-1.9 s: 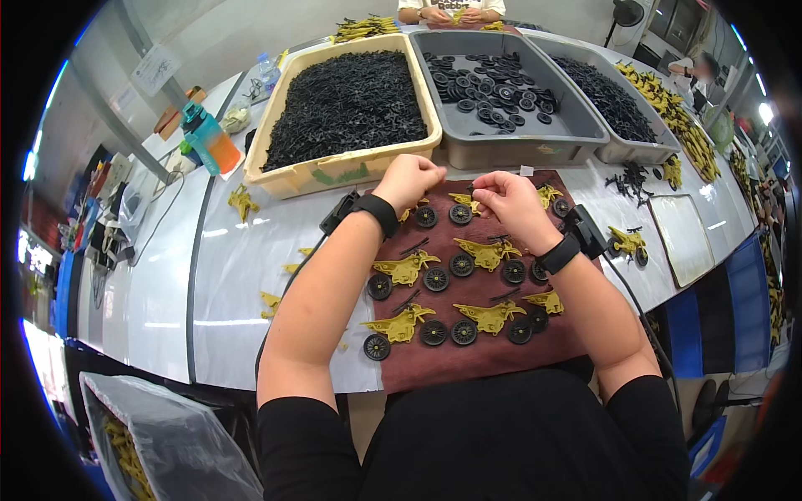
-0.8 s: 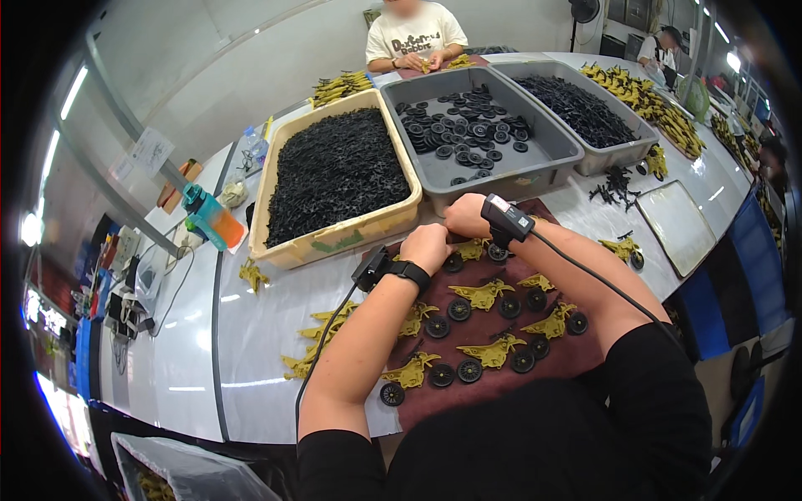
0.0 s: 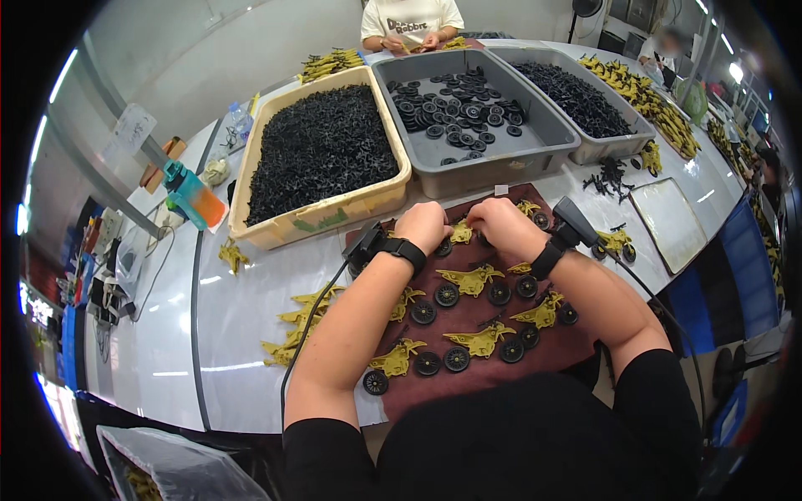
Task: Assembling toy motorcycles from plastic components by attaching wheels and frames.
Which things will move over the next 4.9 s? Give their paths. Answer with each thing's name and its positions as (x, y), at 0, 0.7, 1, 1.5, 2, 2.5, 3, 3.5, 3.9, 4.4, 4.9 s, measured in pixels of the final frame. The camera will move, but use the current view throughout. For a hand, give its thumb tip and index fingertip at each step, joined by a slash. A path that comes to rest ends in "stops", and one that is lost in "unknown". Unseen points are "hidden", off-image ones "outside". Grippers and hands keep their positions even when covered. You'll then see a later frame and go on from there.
left hand: (448, 232)/(442, 226) (448, 233)/(442, 228) (447, 233)/(441, 227) (456, 237)/(449, 230) (453, 237)/(446, 228) (459, 236)/(448, 229) stops
right hand: (473, 228)/(470, 225) (458, 222)/(453, 220) (454, 222)/(451, 220) (462, 209)/(455, 207) (474, 231)/(473, 231) (479, 245)/(485, 248) (478, 243)/(481, 243) (480, 241)/(486, 241) (480, 240)/(485, 239) (477, 239)/(482, 236) (480, 240)/(488, 244)

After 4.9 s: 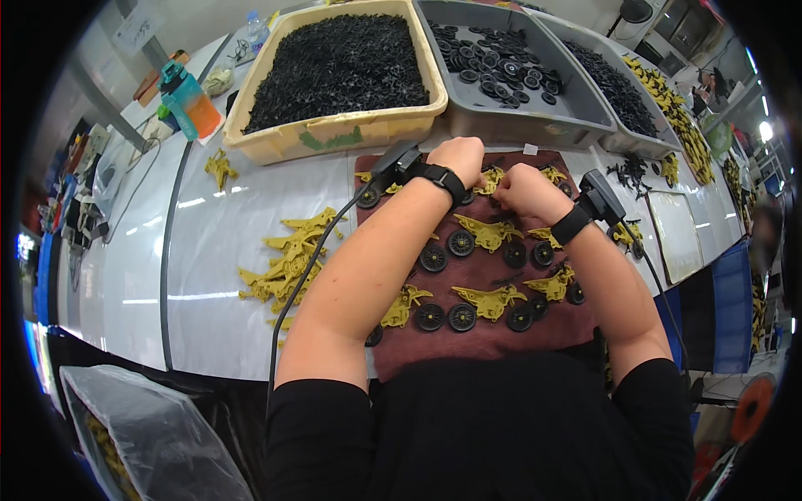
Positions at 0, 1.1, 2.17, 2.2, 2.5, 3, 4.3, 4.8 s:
yellow toy motorcycle: (489, 182) (496, 182) (502, 175) (501, 175) (498, 171) (499, 169) hidden hidden
left hand: (479, 184)/(467, 171) (482, 192)/(484, 184) (492, 174)/(484, 175) (493, 173)/(485, 174) (482, 176)/(475, 159) (474, 185)/(464, 179) (529, 186)/(517, 181) (529, 182)/(520, 177)
right hand: (497, 196)/(503, 202) (542, 185)/(532, 180) (504, 179)/(502, 174) (501, 179)/(500, 175) (535, 167)/(533, 165) (564, 182)/(556, 173) (546, 194)/(546, 196) (535, 187)/(542, 188)

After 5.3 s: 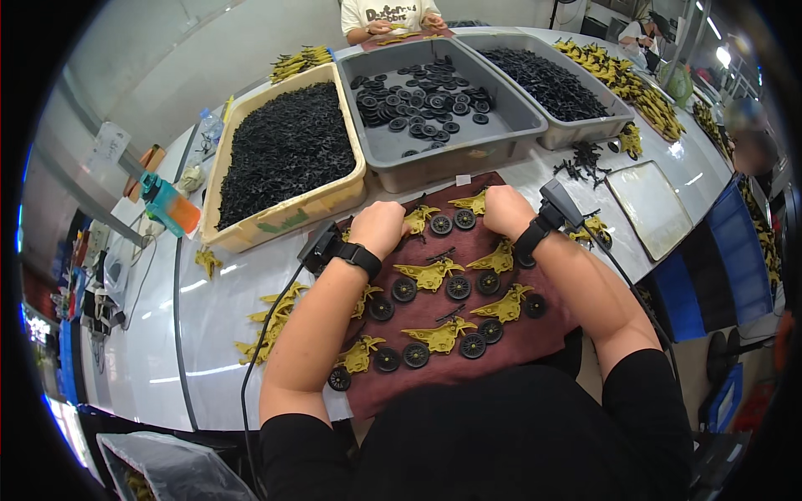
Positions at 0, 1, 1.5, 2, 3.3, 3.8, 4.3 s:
left hand: (405, 230)/(398, 221) (488, 228)/(502, 235) (494, 224)/(508, 234) (503, 222)/(515, 232) (484, 257)/(476, 255) (483, 252)/(479, 250) (482, 254)/(473, 253)
right hand: (489, 214)/(493, 213) (497, 246)/(495, 237) (504, 240)/(504, 238) (502, 240)/(504, 226) (539, 254)/(535, 247) (516, 267)/(516, 261) (514, 268)/(519, 270)

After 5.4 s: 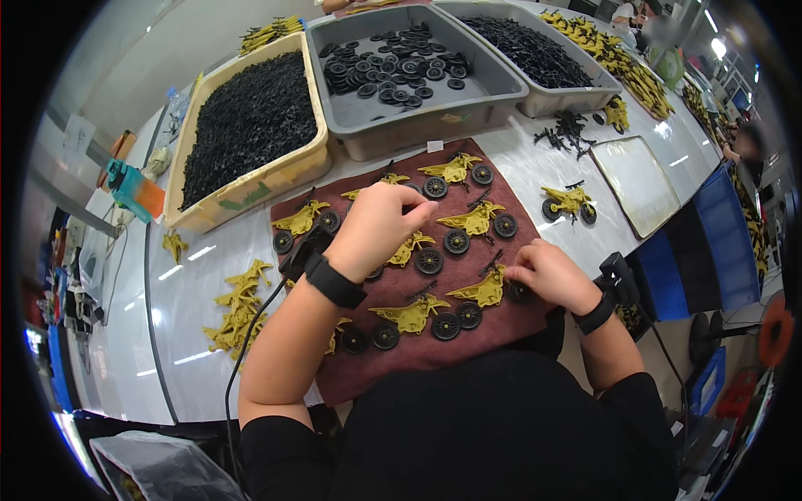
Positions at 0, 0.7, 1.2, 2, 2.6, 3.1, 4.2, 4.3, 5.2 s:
yellow toy motorcycle: (406, 248) hidden hidden (393, 253) (397, 250) (396, 251) (342, 276) stops
handful of small black plastic parts: hidden (412, 267) (397, 259) (377, 228) hidden hidden (353, 248) (346, 253) hidden
left hand: (433, 211)/(424, 209) (420, 239)/(432, 243) (393, 234)/(402, 232) (398, 231)/(395, 225) (396, 239)/(388, 236) (400, 236)/(391, 232) (348, 199)/(371, 237) (340, 200)/(367, 240) (314, 263)/(311, 262)
right hand: (506, 277)/(521, 269) (458, 262)/(455, 243) (413, 261)/(413, 243) (426, 242)/(421, 227) (419, 262)/(425, 263) (420, 259)/(429, 260) (365, 243)/(354, 229) (356, 255)/(345, 236) (340, 276)/(342, 271)

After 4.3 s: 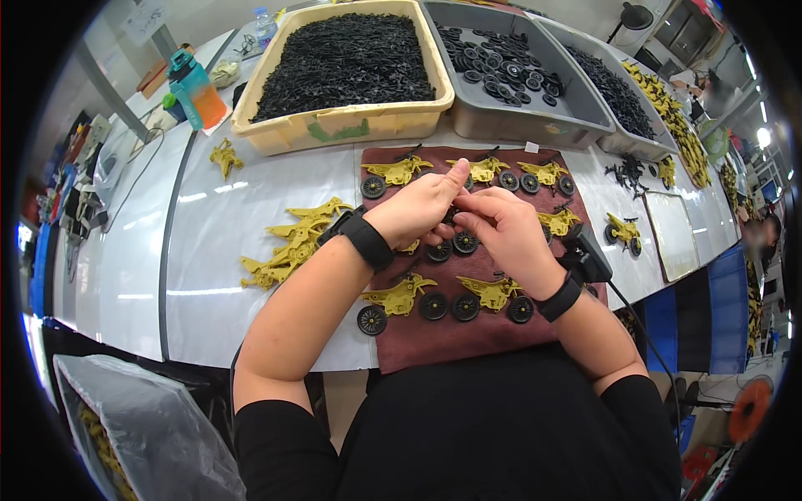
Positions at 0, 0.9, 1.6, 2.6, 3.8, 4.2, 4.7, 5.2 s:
yellow toy motorcycle: (409, 247) (403, 236) (405, 234) (408, 225) (404, 228) (408, 225) (412, 223) (403, 223)
handful of small black plastic parts: (450, 215) hidden hidden hidden hidden hidden hidden (392, 224)
left hand: (467, 162)/(470, 209) (401, 218)/(393, 216) (402, 220)/(392, 217) (399, 216)/(389, 216) (399, 216)/(392, 212) (401, 216)/(393, 211) (402, 215)/(393, 211) (400, 170)/(407, 210)
right hand: (463, 219)/(456, 198) (429, 238)/(430, 234) (422, 235)/(425, 228) (425, 240)/(433, 237) (419, 244)/(425, 240) (425, 239)/(433, 239) (425, 238)/(439, 249) (413, 218)/(402, 199)

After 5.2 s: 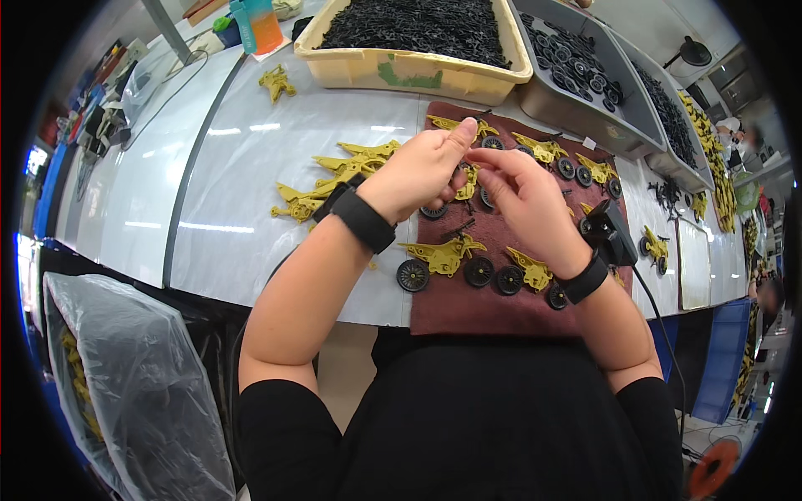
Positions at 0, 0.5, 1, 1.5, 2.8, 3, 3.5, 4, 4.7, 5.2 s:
yellow toy motorcycle: (444, 256) (444, 256) (444, 256) (448, 249) (456, 250) (456, 250) (422, 248) stops
handful of small black plastic parts: (456, 178) (457, 230) hidden hidden hidden hidden (488, 278) hidden hidden hidden
left hand: (478, 125)/(472, 169) (469, 166)/(480, 217) (475, 201)/(472, 224) (440, 242)/(429, 233) (444, 239)/(432, 239) (443, 238)/(433, 236) (499, 244)/(504, 245) (526, 245)/(514, 248) (529, 261)/(517, 256) (533, 262)/(525, 257)
right hand: (481, 175)/(472, 155) (478, 214)/(468, 204) (477, 218)/(476, 214) (463, 276)/(469, 273) (458, 284)/(469, 287) (452, 280)/(461, 281) (503, 289)/(501, 261) (564, 291)/(562, 273) (533, 301)/(542, 304) (537, 300)/(543, 301)

